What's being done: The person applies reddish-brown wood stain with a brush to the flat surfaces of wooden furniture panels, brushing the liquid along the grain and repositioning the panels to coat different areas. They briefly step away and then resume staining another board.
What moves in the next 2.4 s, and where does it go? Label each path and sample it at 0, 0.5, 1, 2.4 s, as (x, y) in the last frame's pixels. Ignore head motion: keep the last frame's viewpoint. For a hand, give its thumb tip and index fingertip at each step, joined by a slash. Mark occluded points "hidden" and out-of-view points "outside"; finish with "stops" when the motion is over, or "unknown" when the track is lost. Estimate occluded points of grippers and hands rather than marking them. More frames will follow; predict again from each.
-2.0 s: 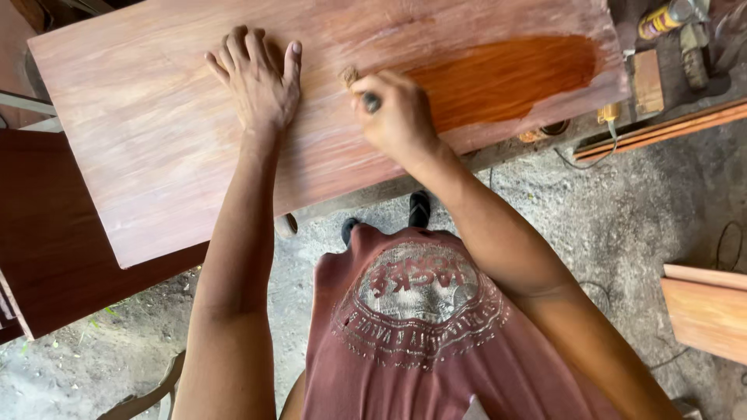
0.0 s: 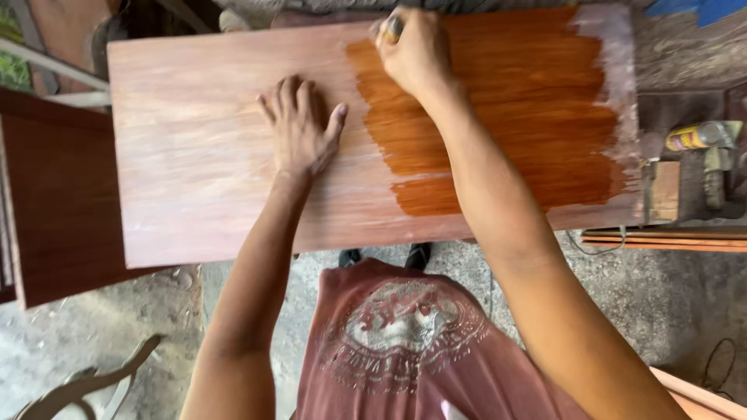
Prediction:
yellow-handled paintbrush: (391, 30) (570, 27) hidden (480, 232)
right hand: (408, 19)/(433, 7) (564, 20)/(585, 12) unknown

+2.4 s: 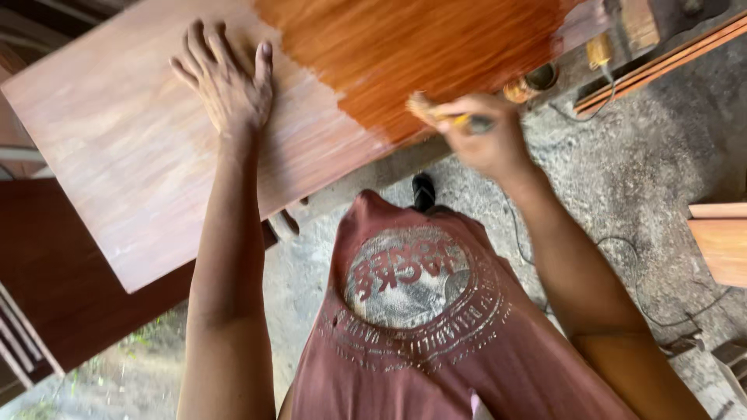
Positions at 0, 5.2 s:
yellow-handled paintbrush: (447, 115) (370, 181)
right hand: (480, 102)/(483, 102) (405, 172)/(402, 173)

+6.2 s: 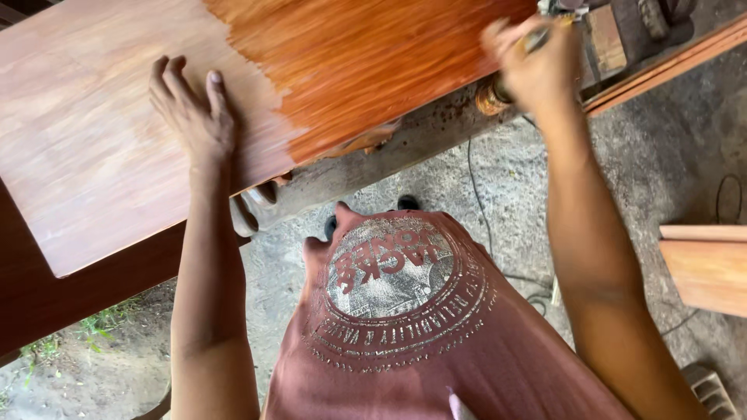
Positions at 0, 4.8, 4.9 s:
yellow-handled paintbrush: (523, 42) (554, 116) (573, 115)
left hand: (211, 57)/(179, 46) (297, 117)/(257, 101) (301, 117)/(261, 99)
right hand: (512, 38)/(511, 43) (577, 99)/(564, 102) (600, 101)/(582, 101)

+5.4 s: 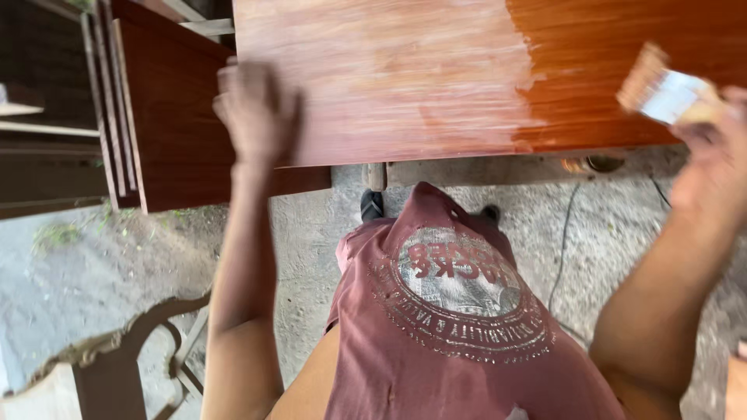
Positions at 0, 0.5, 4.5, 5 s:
yellow-handled paintbrush: (683, 100) (439, 86) outside outside
left hand: (308, 94)/(281, 70) (301, 100)/(288, 88) (315, 123)/(275, 94) (287, 132)/(283, 121)
right hand: (699, 122)/(701, 112) (446, 92)/(455, 86) outside outside

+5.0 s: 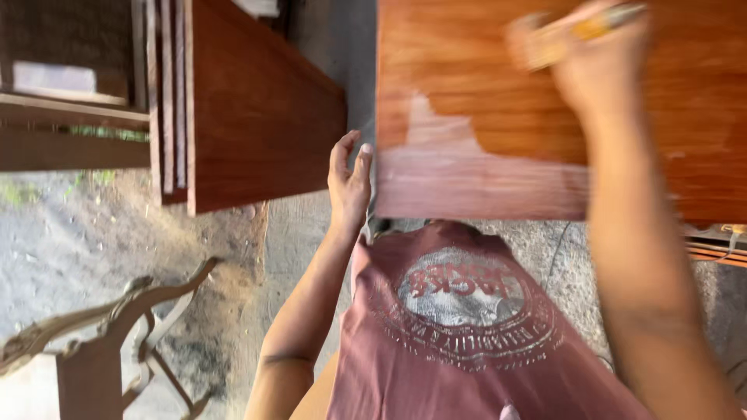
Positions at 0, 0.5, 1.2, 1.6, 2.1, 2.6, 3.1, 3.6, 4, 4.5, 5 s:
yellow-handled paintbrush: (566, 35) (385, 53) (391, 214) (397, 221) (480, 204) (430, 163) (437, 228) (454, 221) (574, 230) (681, 185) outside
left hand: (365, 150)/(358, 136) (353, 195)/(357, 198) (354, 166)/(356, 160) (348, 170)/(355, 176) (354, 174)/(357, 179) (354, 176)/(362, 177) (336, 180)/(342, 184) (328, 169)/(329, 168) (387, 188)/(387, 187) (451, 219)/(440, 223) (445, 229)/(445, 230)
right hand: (559, 22)/(581, 9) (393, 94)/(390, 96) (400, 208)/(412, 208) (403, 225)/(411, 219) (463, 197)/(466, 199) (410, 156)/(413, 156) (454, 229)/(458, 225) (467, 231)/(473, 226) (563, 219)/(560, 226) (672, 179)/(675, 177) (731, 127)/(726, 137)

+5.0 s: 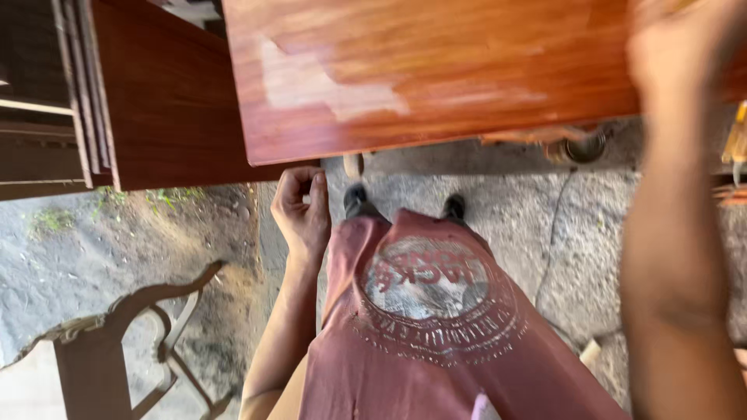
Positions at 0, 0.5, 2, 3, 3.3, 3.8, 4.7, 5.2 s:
yellow-handled paintbrush: (668, 9) (565, 46) (308, 76) (373, 105) (395, 115) (439, 103) (391, 64) (556, 88)
left hand: (317, 170)/(319, 173) (246, 134)/(248, 144) (265, 144)/(264, 138) (244, 159)/(247, 157) (238, 155)/(240, 152) (238, 135)/(240, 131) (243, 137)/(237, 126) (246, 124)/(236, 105)
right hand: (604, 11)/(603, 24) (522, 45)/(515, 56) (304, 68)/(316, 80) unknown

